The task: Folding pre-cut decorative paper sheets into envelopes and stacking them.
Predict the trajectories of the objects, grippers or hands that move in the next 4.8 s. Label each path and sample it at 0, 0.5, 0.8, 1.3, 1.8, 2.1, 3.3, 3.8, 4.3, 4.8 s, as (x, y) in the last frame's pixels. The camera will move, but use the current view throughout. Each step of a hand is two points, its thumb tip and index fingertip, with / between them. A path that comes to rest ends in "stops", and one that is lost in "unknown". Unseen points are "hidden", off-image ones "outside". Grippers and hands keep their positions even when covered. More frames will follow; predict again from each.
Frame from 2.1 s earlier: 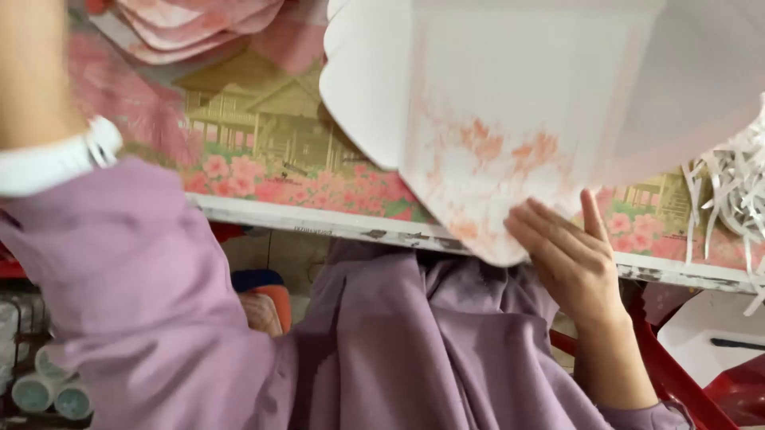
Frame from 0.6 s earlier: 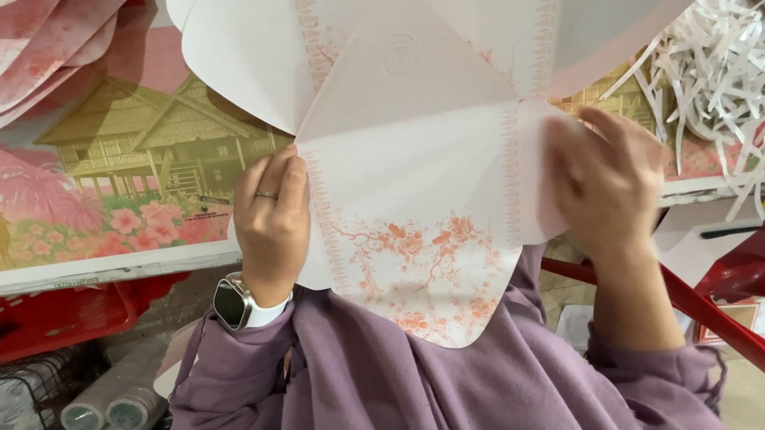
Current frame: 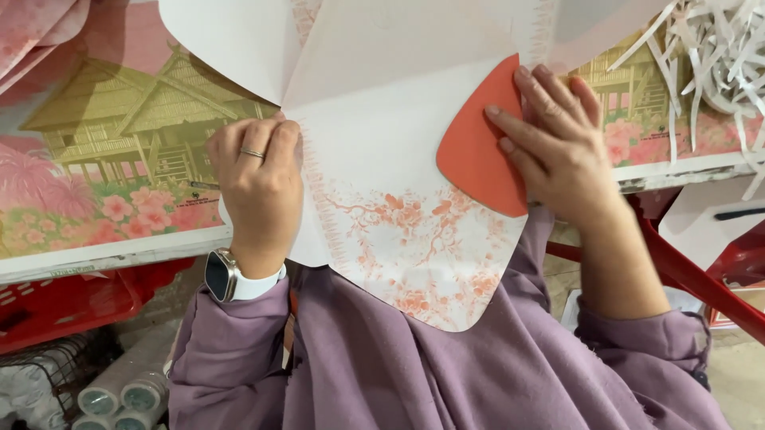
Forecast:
red and white floral paper envelope: (409, 155) (411, 157) (393, 157) (390, 165) (401, 170) (407, 170) (381, 156) outside stops
red and white floral paper envelope: (251, 36) (251, 36) (251, 36) (251, 36) (251, 36) (251, 36) (251, 36) (421, 70) (409, 172) (406, 174)
left hand: (289, 120)/(296, 131) (253, 137)/(251, 132) (313, 188)/(299, 143) (299, 149)/(298, 131) (304, 146)/(301, 105) (308, 141)/(305, 90) (281, 199)/(283, 173) (44, 30)/outside (281, 160)/(283, 142) (287, 144)/(292, 147)
right hand: (510, 135)/(497, 109) (506, 123)/(491, 103) (506, 137)/(503, 127) (499, 134)/(509, 105) (501, 138)/(507, 94) (498, 137)/(504, 41) (483, 197)/(495, 172) (478, 206)/(466, 203) (520, 105)/(534, 64) (523, 94)/(523, 89)

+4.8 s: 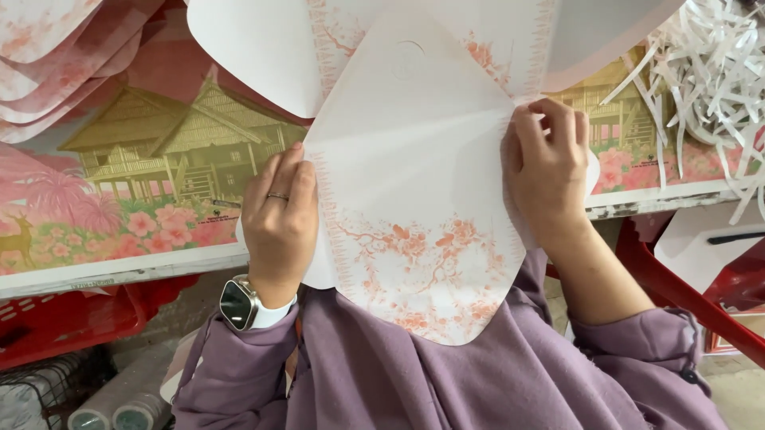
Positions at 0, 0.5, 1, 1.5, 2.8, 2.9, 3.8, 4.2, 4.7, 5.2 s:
red and white floral paper envelope: (416, 191) (419, 183) (418, 184) (422, 181) (416, 190) (418, 191) (46, 54) (17, 27) stops
red and white floral paper envelope: (502, 24) (502, 24) (502, 24) (502, 24) (502, 24) (502, 24) (421, 60) (419, 196) (414, 181) (411, 181)
left hand: (307, 161)/(312, 164) (309, 155)/(310, 150) (332, 204)/(309, 156) (321, 178)/(310, 157) (352, 189)/(384, 166) (379, 229)/(410, 210) (40, 44)/outside (308, 180)/(318, 139) (300, 162)/(304, 164) (304, 159)/(307, 160)
right hand: (524, 119)/(524, 115) (532, 164)/(533, 124) (509, 159)/(497, 128) (498, 148)/(503, 128) (439, 224)/(426, 199) (444, 225)/(429, 201) (483, 176)/(470, 179) (493, 227)/(480, 207) (519, 113)/(522, 85) (551, 125)/(547, 108)

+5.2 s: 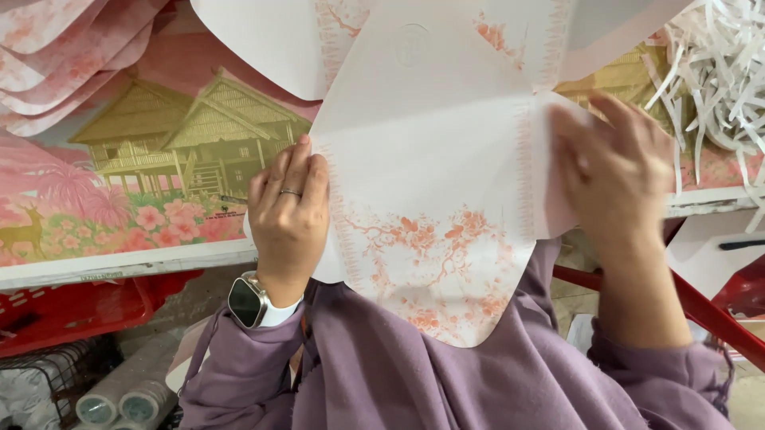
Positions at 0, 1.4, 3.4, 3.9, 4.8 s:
red and white floral paper envelope: (424, 185) (417, 187) (31, 43) stops
red and white floral paper envelope: (520, 21) (520, 21) (447, 51) (425, 197) (424, 185)
left hand: (315, 159)/(318, 160) (339, 189)/(324, 152) unknown
right hand: (567, 129)/(563, 112) (508, 148)/(509, 147) (490, 179)/(485, 181) (543, 135)/(542, 103) (547, 164)/(561, 125)

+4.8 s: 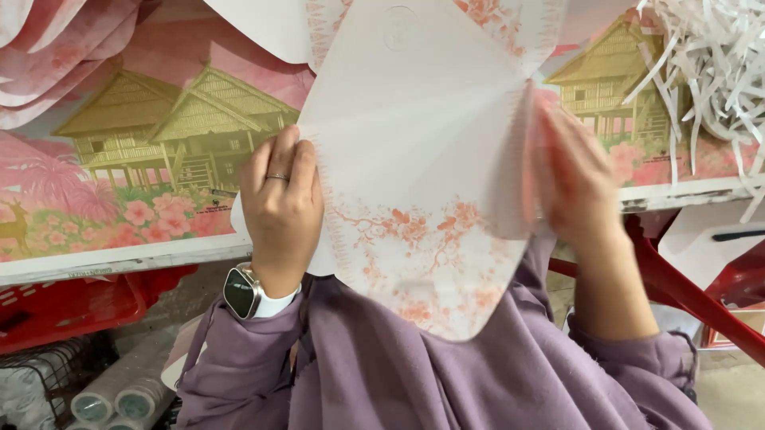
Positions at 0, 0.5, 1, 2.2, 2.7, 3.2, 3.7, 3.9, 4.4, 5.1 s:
red and white floral paper envelope: (418, 173) (417, 177) (413, 182) (425, 173) outside outside stops
red and white floral paper envelope: (502, 18) (502, 18) (502, 18) (502, 18) outside (428, 193) (408, 187) stops
left hand: (303, 146)/(308, 148) (329, 198)/(316, 154) (325, 171)/(310, 137) (335, 234)/(330, 199) outside (312, 170)/(313, 139) (279, 146)/(287, 155) (285, 145)/(293, 155) (291, 150)/(296, 156) (326, 194)/(299, 148)
right hand: (543, 152)/(556, 112) (504, 142)/(500, 118) (494, 141)/(504, 96) (469, 207)/(471, 198) (481, 122)/(467, 122) (518, 209)/(488, 193) (526, 101)/(519, 90) (516, 104)/(512, 96) (529, 159)/(529, 120) (504, 149)/(493, 124)

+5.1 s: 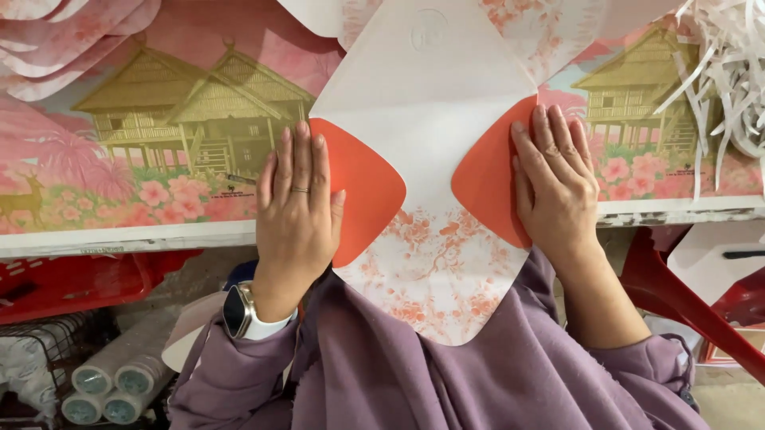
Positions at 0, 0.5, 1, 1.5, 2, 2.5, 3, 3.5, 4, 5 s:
red and white floral paper envelope: (428, 182) (429, 176) (426, 178) (432, 191) (434, 194) (441, 180) (426, 81) outside stops
red and white floral paper envelope: (532, 24) (532, 24) (532, 24) (532, 24) (532, 24) (532, 24) (532, 24) (477, 95) (455, 205) (448, 184)
left hand: (343, 187)/(320, 138) (329, 160)/(321, 146) (331, 158)/(317, 104) (347, 161)/(385, 132) (349, 201)/(356, 161) (332, 223)/(319, 181) (250, 167)/(235, 115) (254, 98)/(258, 40) (321, 150)/(329, 140) (323, 130)/(329, 138)
right hand: (526, 153)/(518, 126) (521, 141)/(525, 125) (515, 147)/(535, 75) (526, 157)/(488, 136) (464, 227)/(454, 200) (486, 223)/(469, 200) (544, 186)/(563, 167) (507, 231)/(506, 229) (562, 128)/(565, 107) (643, 182)/(597, 139)

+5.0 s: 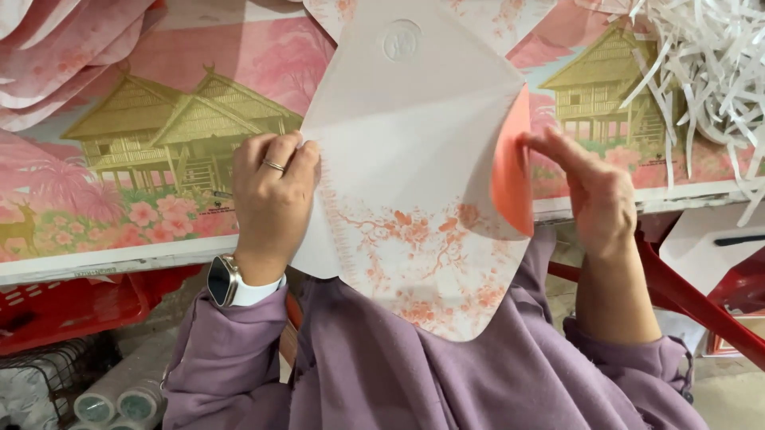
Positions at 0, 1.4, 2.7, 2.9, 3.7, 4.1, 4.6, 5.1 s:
red and white floral paper envelope: (418, 185) (404, 190) (418, 174) (402, 152) outside stops
red and white floral paper envelope: (490, 14) (490, 14) (490, 14) (490, 14) outside (433, 152) (429, 189) (434, 195)
left hand: (305, 144)/(311, 151) (336, 193)/(319, 150) (319, 220)/(305, 178) (287, 201)/(278, 166) (290, 52)/outside (332, 147)/(334, 115) (319, 157)/(319, 155) (314, 153)/(324, 153)
right hand: (611, 174)/(566, 136) (508, 159)/(500, 141) (468, 221)/(458, 210) (507, 195)/(515, 180) (475, 82)/(471, 100) (494, 284)/(488, 274) (539, 121)/(545, 97) (552, 126)/(542, 128)

